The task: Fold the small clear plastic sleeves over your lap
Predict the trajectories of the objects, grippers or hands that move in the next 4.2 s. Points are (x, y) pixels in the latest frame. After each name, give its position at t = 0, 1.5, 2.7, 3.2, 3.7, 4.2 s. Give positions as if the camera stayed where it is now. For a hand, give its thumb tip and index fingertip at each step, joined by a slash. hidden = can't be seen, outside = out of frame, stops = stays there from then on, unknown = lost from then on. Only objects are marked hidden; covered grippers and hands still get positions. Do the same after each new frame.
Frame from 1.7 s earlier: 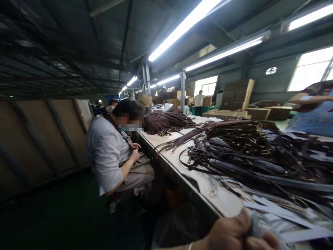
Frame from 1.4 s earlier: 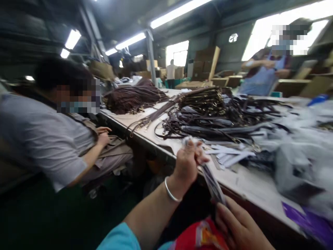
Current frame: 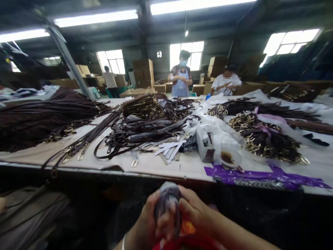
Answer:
coiled brown strap wrapped in clear plastic: (169, 200) (176, 224) (166, 208) (169, 194) (169, 175) (177, 171)
brown and white paper strip: hidden hidden hidden (185, 162) (190, 178) (191, 187)
left hand: (156, 189)/(172, 213) (181, 227)/(188, 238) (163, 218)/(170, 223) (166, 202)/(168, 210) (165, 173)/(166, 178) (178, 177)/(172, 171)
right hand: (179, 200)/(172, 203) (177, 238)/(182, 226) (182, 150)/(182, 153) (193, 168)/(194, 168) (200, 179)/(204, 186) (197, 187)/(199, 193)

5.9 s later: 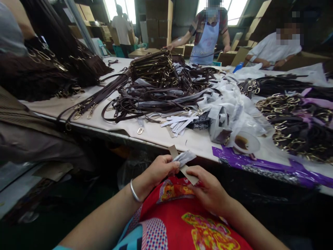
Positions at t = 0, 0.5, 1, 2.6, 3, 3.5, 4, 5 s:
coiled brown strap wrapped in clear plastic: (183, 159) (177, 196) (182, 198) (178, 189) (187, 183) (196, 188) (194, 184) (184, 161)
brown and white paper strip: (184, 167) (182, 189) (184, 197) (180, 188) (186, 181) (190, 191) (189, 188) (185, 169)
left hand: (183, 165)/(180, 169) (184, 199)/(187, 197) (189, 207)/(188, 204) (185, 194)/(182, 200) (188, 182)/(185, 188) (195, 197)/(195, 195) (194, 192)/(196, 188) (185, 173)/(185, 172)
right hand: (193, 185)/(187, 173) (181, 186)/(181, 192) (185, 190)/(185, 196) (184, 196)/(180, 187) (192, 190)/(187, 177) (227, 115)/(227, 121) (222, 132)/(222, 137) (184, 168)/(191, 177)

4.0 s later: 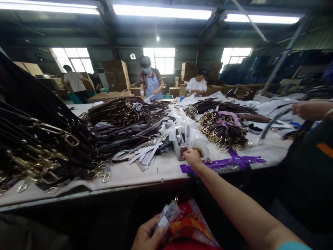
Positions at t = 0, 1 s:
coiled brown strap wrapped in clear plastic: (168, 216) (155, 194)
brown and white paper strip: (163, 223) (158, 203)
left hand: (166, 225)/(173, 220) (158, 208)/(158, 207)
right hand: (181, 152)/(183, 156) (155, 202)/(165, 209)

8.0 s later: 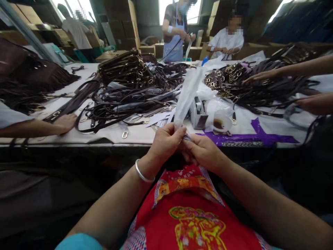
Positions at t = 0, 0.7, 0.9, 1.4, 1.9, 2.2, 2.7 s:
clear plastic sleeve with short strap: (185, 106) (159, 133) (158, 166) (180, 175) (184, 133) (182, 147) (187, 142)
left hand: (187, 128)/(183, 132) (160, 131)/(159, 135) (157, 145)/(164, 147) (199, 153)/(203, 162) (189, 127)/(191, 130) (187, 135)/(189, 143) (189, 136)/(189, 144)
right hand: (181, 141)/(187, 154) (182, 146)/(187, 156) (190, 150)/(183, 147) (198, 152)/(189, 146) (186, 152)/(183, 149) (194, 148)/(189, 149) (192, 152)/(187, 154)

